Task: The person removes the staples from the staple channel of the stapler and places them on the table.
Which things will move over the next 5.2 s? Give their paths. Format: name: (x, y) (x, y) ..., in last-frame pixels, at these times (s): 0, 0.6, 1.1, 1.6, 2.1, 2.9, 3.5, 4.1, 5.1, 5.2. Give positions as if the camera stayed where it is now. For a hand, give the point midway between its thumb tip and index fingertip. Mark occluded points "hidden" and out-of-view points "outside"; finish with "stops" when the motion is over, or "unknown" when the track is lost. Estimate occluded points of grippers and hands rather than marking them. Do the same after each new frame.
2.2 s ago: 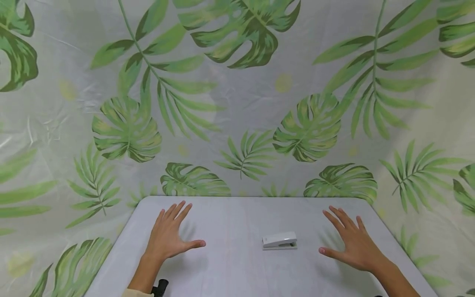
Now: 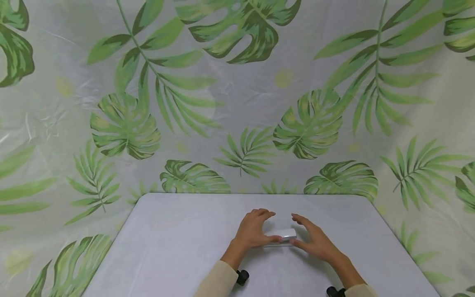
white stapler: (282, 237) (283, 235) (284, 236) (285, 236) (284, 235) (278, 235) (274, 236) (268, 237) (264, 238) (264, 238)
left hand: (281, 225) (289, 230) (293, 234) (292, 234) (290, 232) (280, 225) (273, 225) (264, 227) (249, 232) (249, 233)
right hand: (293, 226) (291, 232) (289, 234) stops

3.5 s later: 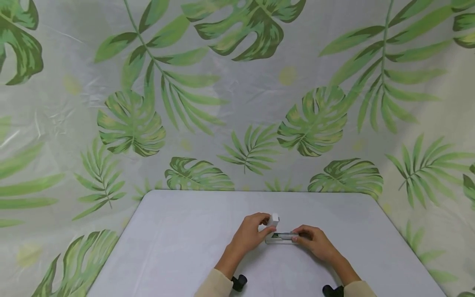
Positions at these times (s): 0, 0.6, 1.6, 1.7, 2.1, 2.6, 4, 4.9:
white stapler: (278, 233) (273, 235) (268, 235) (268, 235) (268, 236) (270, 236) (278, 235) (275, 235)
left hand: (277, 222) (267, 224) (253, 229) (253, 230) (251, 231) (268, 227) (281, 236) (284, 234)

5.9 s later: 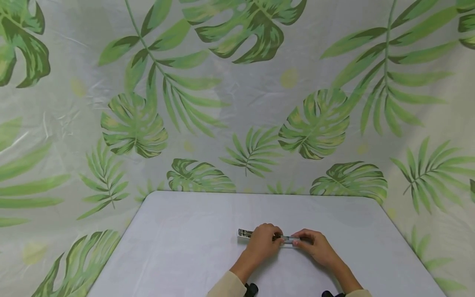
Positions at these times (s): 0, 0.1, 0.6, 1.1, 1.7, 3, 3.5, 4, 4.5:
white stapler: (278, 238) (277, 238) (274, 238) (276, 239) (272, 240) (269, 239) stops
silver strip of staples: (286, 238) (286, 238) (284, 236) (276, 234) (271, 229) (248, 223) (238, 223) (231, 226) (228, 230)
left hand: (285, 236) (285, 236) (284, 234) (278, 231) (273, 228) (250, 221) (240, 221) (233, 225) (230, 230)

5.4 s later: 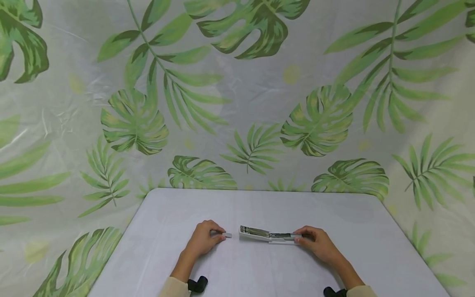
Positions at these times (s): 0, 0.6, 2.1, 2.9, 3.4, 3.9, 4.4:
white stapler: (269, 237) (270, 236) (270, 237) (272, 237) (279, 237) stops
left hand: (229, 234) (228, 235) (243, 220) (269, 221) (279, 225) (287, 228) (290, 236)

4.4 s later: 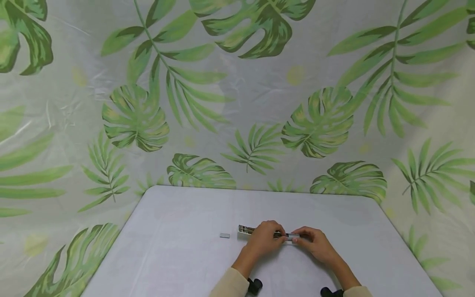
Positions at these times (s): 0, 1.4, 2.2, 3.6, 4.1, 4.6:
white stapler: (278, 235) (258, 233) (258, 233) (257, 233) (276, 237) (269, 236)
silver strip of staples: (293, 236) (293, 236) (293, 233) (292, 233) (280, 225) (266, 221)
left hand: (289, 236) (293, 234) (296, 230) (292, 231) (280, 223) (266, 219)

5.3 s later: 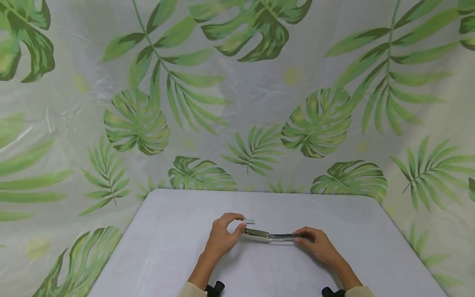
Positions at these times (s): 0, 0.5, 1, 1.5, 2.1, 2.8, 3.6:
silver strip of staples: (249, 221) (228, 219) (217, 222) (213, 226) (214, 234) stops
left hand: (249, 220) (228, 219) (218, 222) (214, 226) (214, 231) stops

